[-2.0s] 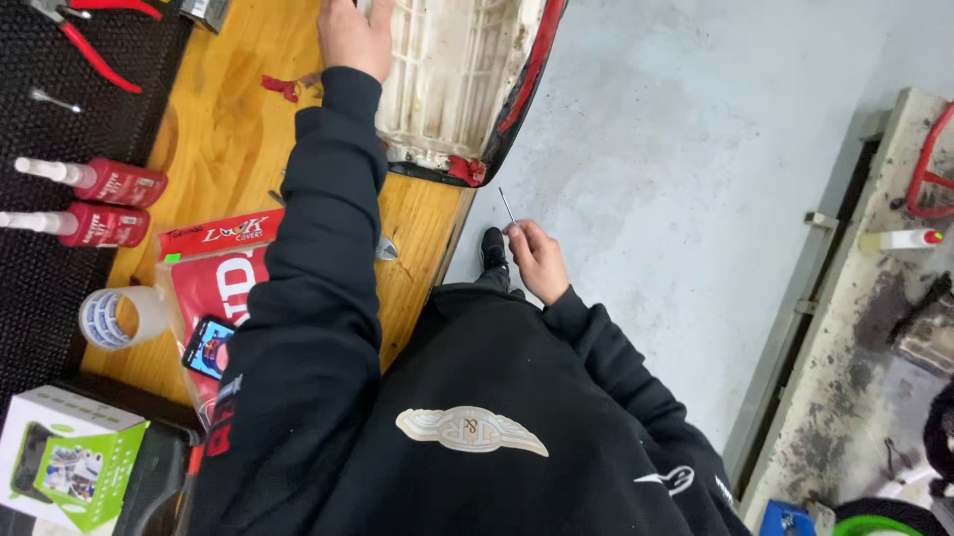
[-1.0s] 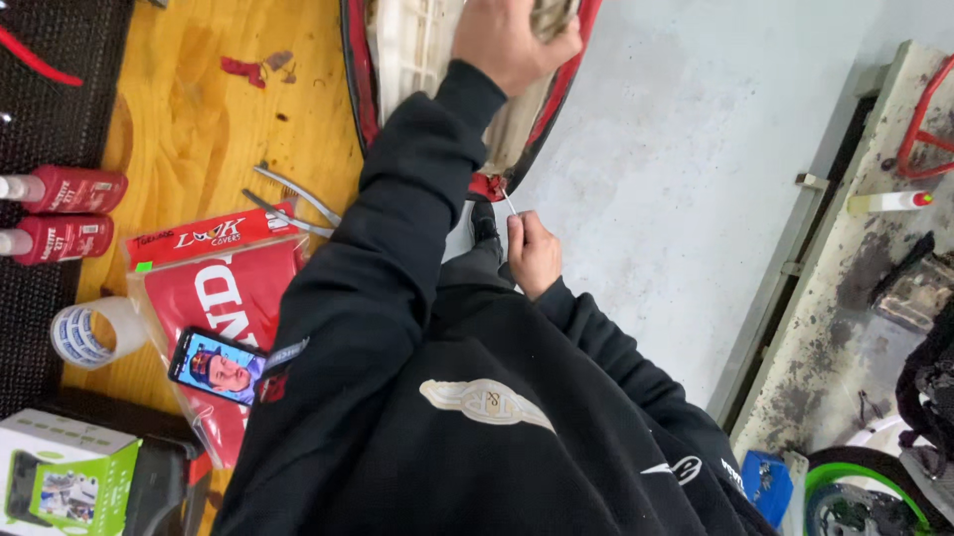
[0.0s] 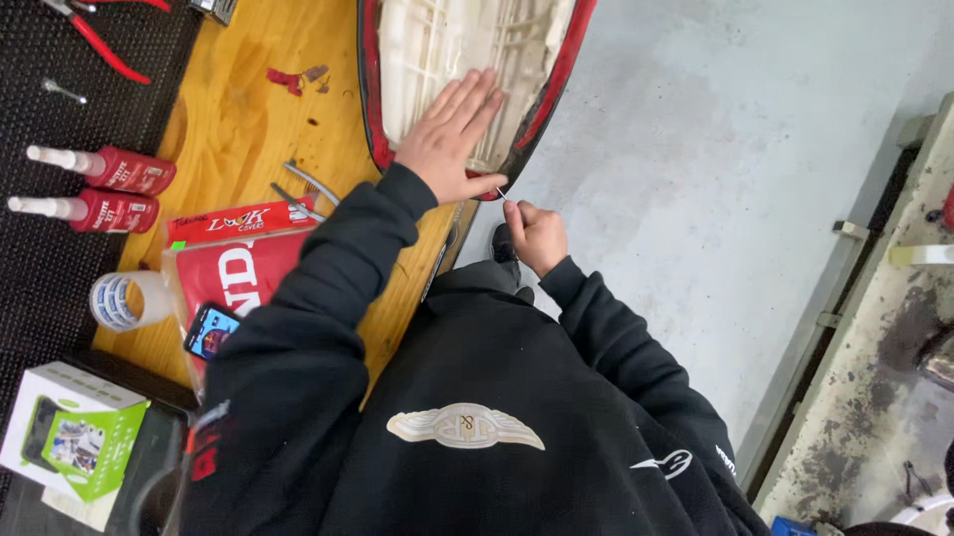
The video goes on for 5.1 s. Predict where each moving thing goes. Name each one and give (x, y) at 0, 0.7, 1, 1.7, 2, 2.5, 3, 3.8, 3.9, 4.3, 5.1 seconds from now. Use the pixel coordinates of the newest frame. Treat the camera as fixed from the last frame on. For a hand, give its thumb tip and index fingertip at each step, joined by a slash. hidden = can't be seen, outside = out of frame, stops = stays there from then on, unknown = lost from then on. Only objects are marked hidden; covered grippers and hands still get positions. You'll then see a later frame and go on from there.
red and black motorcycle seat with white plastic base: (471, 63) (466, 56) (467, 57) (455, 61) (452, 63) (451, 57) (453, 55) (449, 57) (445, 63) (446, 44) (441, 55)
small thin screwdriver: (510, 205) (508, 201) (510, 200) (509, 199) (507, 190) (506, 167) (507, 178) (509, 193) (506, 191) (508, 179) (489, 182)
left hand: (510, 178)/(505, 92) (506, 185)/(500, 92) (505, 187)/(499, 93) (502, 197)/(494, 89) (502, 198)/(491, 87) (501, 192)/(490, 83) (486, 158)/(490, 86) (493, 204)/(484, 85) (493, 202)/(484, 84) (493, 204)/(482, 82) (492, 192)/(480, 84)
right hand: (508, 207)/(525, 231) (508, 202)/(525, 218) (507, 201)/(524, 216) (507, 204)/(521, 222) (506, 196)/(530, 216) (507, 171)/(528, 181) (477, 177)/(486, 181) (509, 198)/(517, 204) (504, 194)/(517, 202) (506, 188)/(516, 179) (494, 190)/(501, 197)

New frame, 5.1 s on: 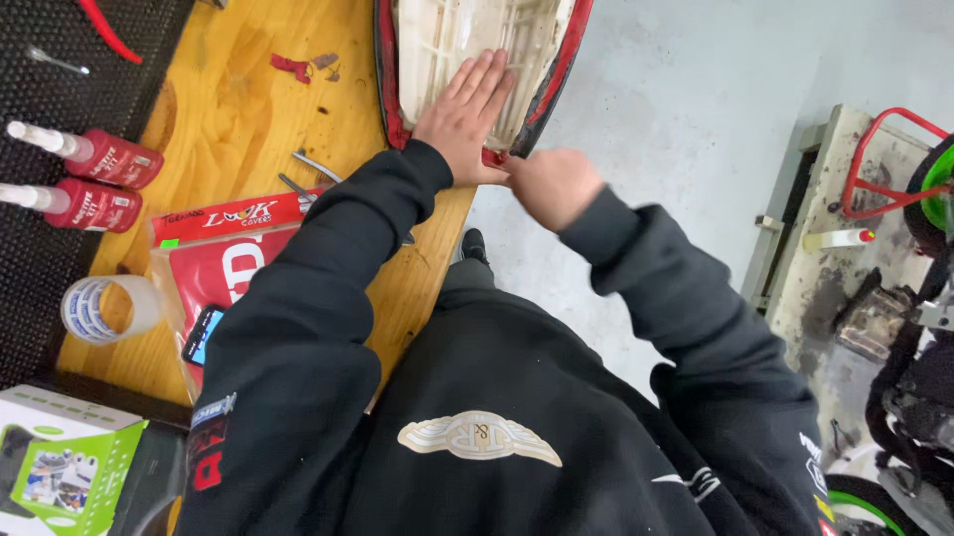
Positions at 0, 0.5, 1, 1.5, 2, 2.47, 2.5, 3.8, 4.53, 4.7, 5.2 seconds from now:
red and black motorcycle seat with white plastic base: (477, 42) (480, 50) (498, 51) (568, 51) (493, 0) (494, 20) (495, 22) (494, 14) (497, 13) (499, 9) (497, 1)
small thin screwdriver: (511, 168) (521, 196) (540, 197) (532, 200) (544, 164) (536, 164) (535, 165) (550, 134) (531, 138) stops
left hand: (520, 176)/(513, 71) (511, 194)/(516, 73) (535, 182)/(537, 84) (537, 164)/(572, 103) (535, 159)/(521, 43) (527, 147)/(524, 47) (531, 143)/(525, 47) (513, 112)/(521, 47) (511, 99)/(519, 46) (514, 99)/(520, 48) (518, 106)/(519, 47)
right hand: (517, 176)/(523, 183) (522, 203)/(519, 195) (543, 204)/(537, 197) (535, 202)/(524, 201) (548, 173)/(543, 170) (538, 172)/(532, 164) (537, 173)/(532, 164) (548, 135)/(565, 148) (533, 136)/(528, 177) (532, 135)/(525, 178) (532, 142)/(534, 177)

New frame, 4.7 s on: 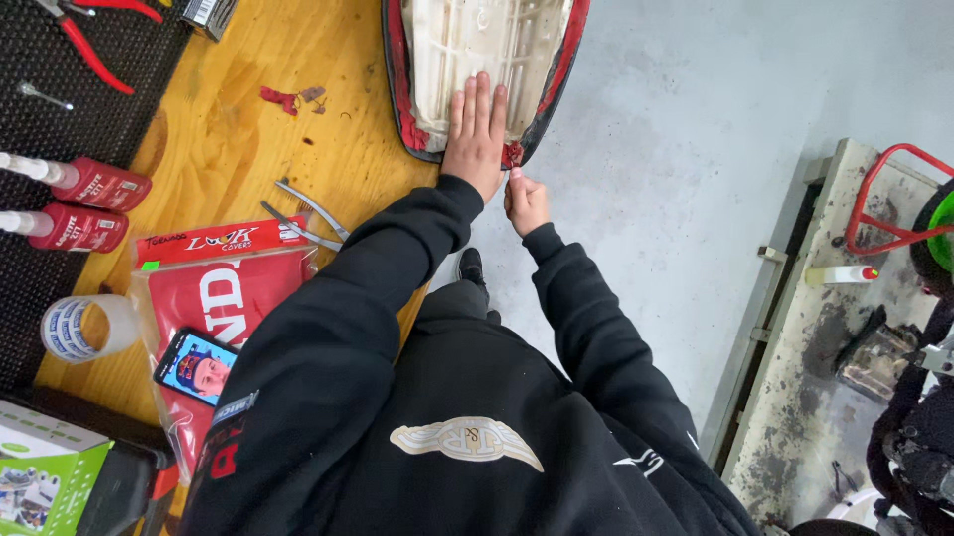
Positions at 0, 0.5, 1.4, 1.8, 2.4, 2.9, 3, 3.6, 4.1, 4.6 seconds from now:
small thin screwdriver: (514, 173) (517, 175) (518, 168) (523, 158) (528, 165) (532, 173) (530, 176) (526, 173) (566, 170) (533, 183)
left hand: (498, 135)/(502, 88) (501, 141)/(502, 88) (485, 139)/(498, 80) (492, 140)/(498, 84) (516, 130)/(498, 82) (491, 150)/(497, 84) (492, 149)/(497, 84) (501, 156)/(495, 83) (527, 167)/(501, 102) (517, 144)/(500, 150)
right hand: (515, 169)/(509, 210) (515, 176)/(518, 209) (517, 165)/(513, 190) (521, 172)/(529, 182) (482, 138)/(464, 86) (530, 185)/(526, 178) (527, 185)/(522, 180) (525, 179)/(522, 188) (560, 173)/(549, 183) (532, 189)/(529, 194)

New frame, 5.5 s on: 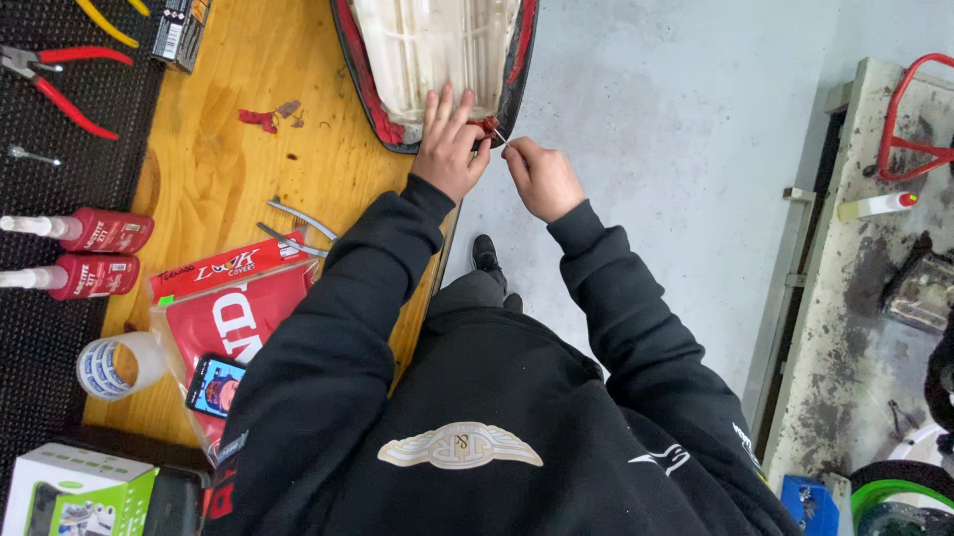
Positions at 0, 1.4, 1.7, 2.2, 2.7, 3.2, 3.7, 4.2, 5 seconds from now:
red and black motorcycle seat with white plastic base: (434, 45) (438, 42) (437, 28) (436, 28) (436, 10) (453, 0) (444, 13) (432, 11) (416, 9)
small thin screwdriver: (510, 146) (513, 152) (510, 150) (502, 149) (502, 147) (499, 147) (506, 154) (500, 146) (359, 195)
silver metal pliers: (307, 234) (307, 234) (307, 234) (307, 234) (307, 234) (307, 234) hidden hidden (329, 250)
left hand: (487, 134)/(476, 141) (490, 142)/(474, 96) (494, 149)/(472, 78) (480, 144)/(470, 79) (478, 146)/(472, 82) (479, 145)/(475, 82) (479, 147)/(470, 82) (478, 140)/(468, 78) (372, 242)/(336, 276)
right hand: (510, 152)/(508, 157) (513, 161)/(516, 168) (507, 153)/(516, 167) (500, 148)/(511, 164) (497, 144)/(512, 164) (497, 144)/(508, 162) (507, 151)/(504, 148) (501, 148)/(503, 156) (364, 202)/(359, 199)

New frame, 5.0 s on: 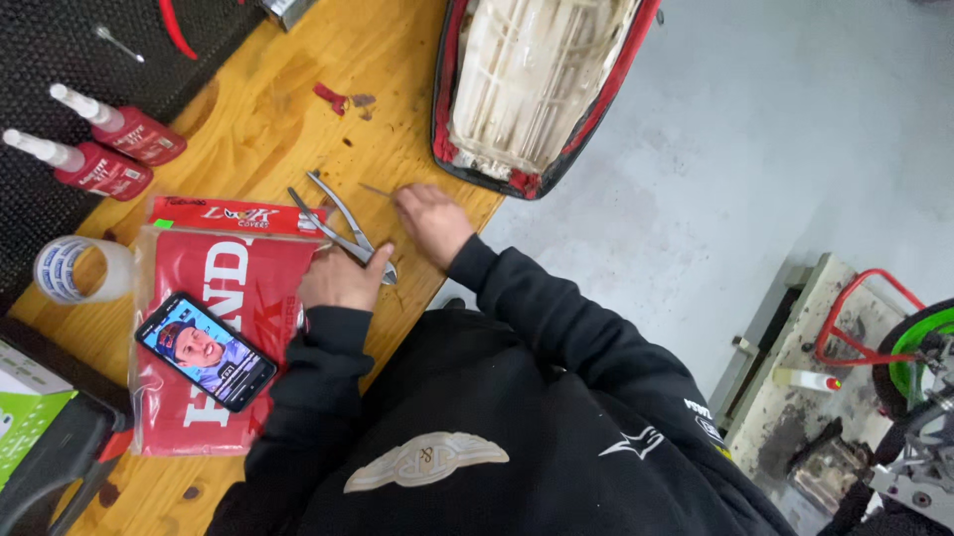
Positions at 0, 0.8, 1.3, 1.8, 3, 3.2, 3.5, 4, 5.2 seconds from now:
red and black motorcycle seat with white plastic base: (537, 71) (537, 71) (537, 71) (541, 70) (542, 55) (544, 45) (530, 47) (503, 52) (517, 53)
small thin screwdriver: (394, 197) (374, 186) stops
silver metal pliers: (349, 235) (447, 263) (526, 197) (495, 143) (485, 134) (492, 114) (507, 97) (504, 98) (485, 89)
left hand: (393, 244)/(343, 261) (460, 274)/(454, 255) (532, 234)/(514, 227) (511, 168)/(497, 169) (503, 173)/(493, 159) (503, 165)/(492, 161) (504, 160)/(504, 144) (497, 148)/(495, 136) (445, 162)/(444, 158)
right hand: (401, 206)/(397, 201) (496, 226)/(427, 214) (542, 142)/(524, 154) (500, 84)/(460, 111) (464, 126)/(427, 126) (463, 73)/(459, 99) (513, 18)/(503, 47) (525, 0)/(515, 18) outside/(522, 11)

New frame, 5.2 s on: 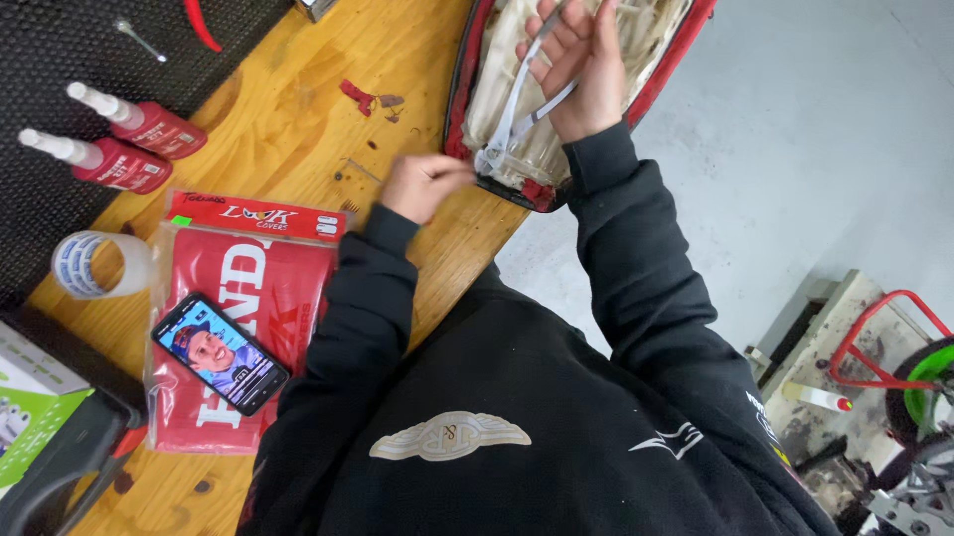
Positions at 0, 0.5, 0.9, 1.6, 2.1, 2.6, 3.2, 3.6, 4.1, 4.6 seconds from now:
silver metal pliers: (522, 107) (531, 132) (508, 148) (523, 131) (525, 124) (532, 124) (544, 123) (553, 117) (604, 134) (623, 169)
left hand: (471, 174)/(470, 169) (430, 130)/(416, 102) (521, 179)/(515, 174) (517, 171)/(515, 150) (524, 170)/(521, 150) (521, 168)/(523, 147) (528, 188)/(519, 174) (506, 179)/(495, 183) (401, 125)/(410, 118) (374, 110)/(370, 94)
right hand: (614, 10)/(570, 25) (589, 63)/(536, 119) (537, 91)/(495, 143) (535, 18)/(530, 56) (502, 23)/(510, 45) (535, 12)/(534, 51) (588, 13)/(581, 24) (647, 17)/(618, 18) (742, 78)/(659, 58) (761, 135)/(685, 129)

